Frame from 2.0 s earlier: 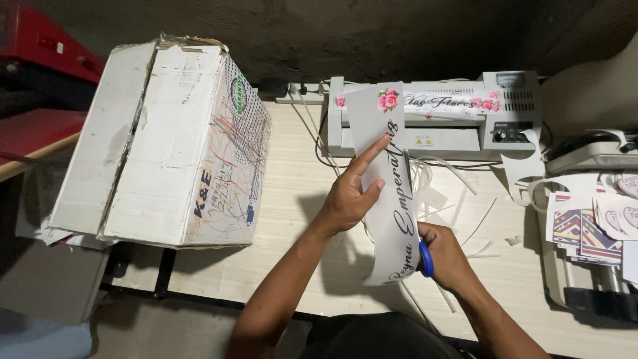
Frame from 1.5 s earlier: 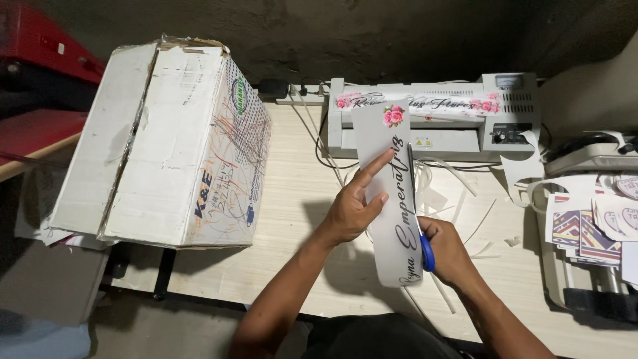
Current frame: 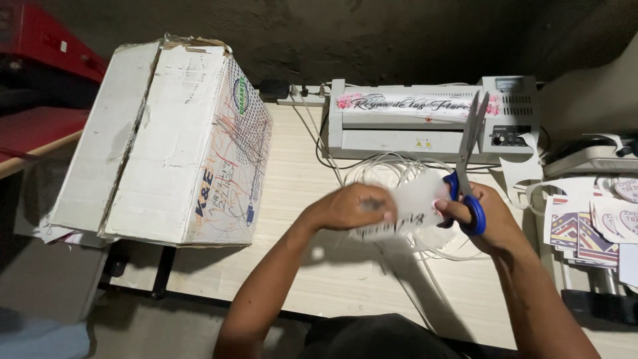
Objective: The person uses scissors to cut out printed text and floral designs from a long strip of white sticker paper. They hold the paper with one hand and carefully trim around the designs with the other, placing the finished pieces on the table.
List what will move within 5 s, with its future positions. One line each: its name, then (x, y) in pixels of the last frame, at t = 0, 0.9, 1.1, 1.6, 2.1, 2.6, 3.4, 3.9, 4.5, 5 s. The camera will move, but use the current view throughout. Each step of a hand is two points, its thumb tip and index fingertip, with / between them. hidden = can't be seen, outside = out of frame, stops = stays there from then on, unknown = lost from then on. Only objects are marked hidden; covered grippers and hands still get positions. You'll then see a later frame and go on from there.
blue-handled scissors: (462, 174) (443, 187) (416, 219) (397, 230) (398, 232) (401, 230) (404, 222) (407, 216) (411, 225) (410, 223)
white floral "Reyna Emperatriz" strip: (409, 211) (397, 195) (379, 174) (385, 155) (387, 156) (388, 153) (394, 161) (395, 165) (396, 181) (396, 187)
left hand: (385, 214)/(394, 212) (386, 206)/(391, 177) (370, 186)/(370, 149) (378, 190)/(374, 139) (380, 191)/(375, 141) (381, 191)/(377, 141) (389, 204)/(387, 153) (395, 212)/(391, 162) (387, 204)/(382, 154) (390, 213)/(384, 161)
right hand: (436, 204)/(442, 206) (410, 210)/(411, 211) (399, 242)/(399, 237) (383, 259)/(386, 258) (384, 261)/(388, 260) (387, 259)/(390, 259) (388, 247)/(393, 254) (391, 243)/(394, 249) (396, 250)/(393, 248) (399, 249)/(391, 242)

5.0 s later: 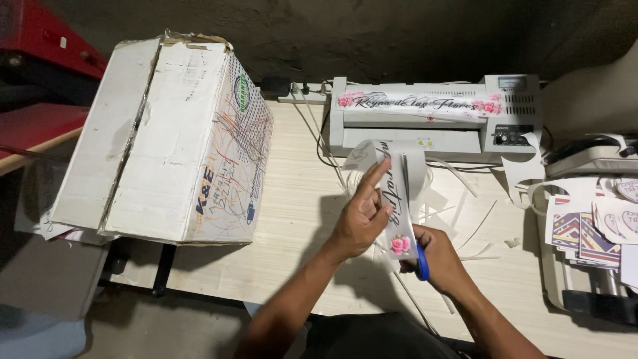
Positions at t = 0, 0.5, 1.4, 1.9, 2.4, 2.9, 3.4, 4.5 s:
blue-handled scissors: (411, 221) (411, 225) (416, 217) (408, 226) (412, 220) (410, 228) (411, 220) (417, 206)
white floral "Reyna Emperatriz" strip: (397, 184) (399, 194) (403, 199) (396, 196) (399, 200) (394, 190) (396, 190) (404, 196)
left hand: (391, 211)/(385, 159) (391, 188)/(387, 147) (396, 202)/(400, 156) (389, 186)/(390, 145) (392, 196)/(394, 156) (386, 174)/(386, 133) (389, 186)/(390, 140) (399, 211)/(403, 167)
right hand: (399, 247)/(392, 240) (397, 257)/(391, 246) (400, 243)/(393, 236) (393, 251)/(390, 247) (400, 249)/(391, 240) (396, 256)/(389, 249) (401, 247)/(392, 240) (403, 230)/(395, 221)

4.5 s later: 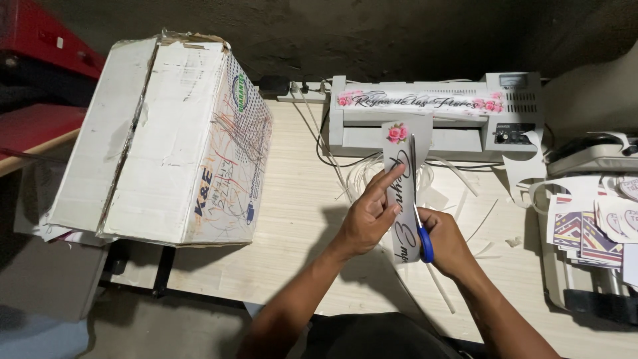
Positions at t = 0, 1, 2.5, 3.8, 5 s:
blue-handled scissors: (417, 204) (424, 195) (518, 81) (495, 248) (490, 222)
white floral "Reyna Emperatriz" strip: (404, 194) (404, 202) (413, 103) (423, 98) (423, 98)
pile of white trimmings: (427, 196) (427, 196) (427, 196) (466, 208) (502, 207)
left hand: (399, 209)/(403, 166) (400, 217)/(404, 175) (355, 119)/(344, 103) (448, 233)/(428, 203) (381, 231)/(378, 209)
right hand: (403, 229)/(395, 220) (408, 219)/(406, 218) (493, 101)/(505, 109) (471, 266)/(487, 263) (478, 245)/(502, 231)

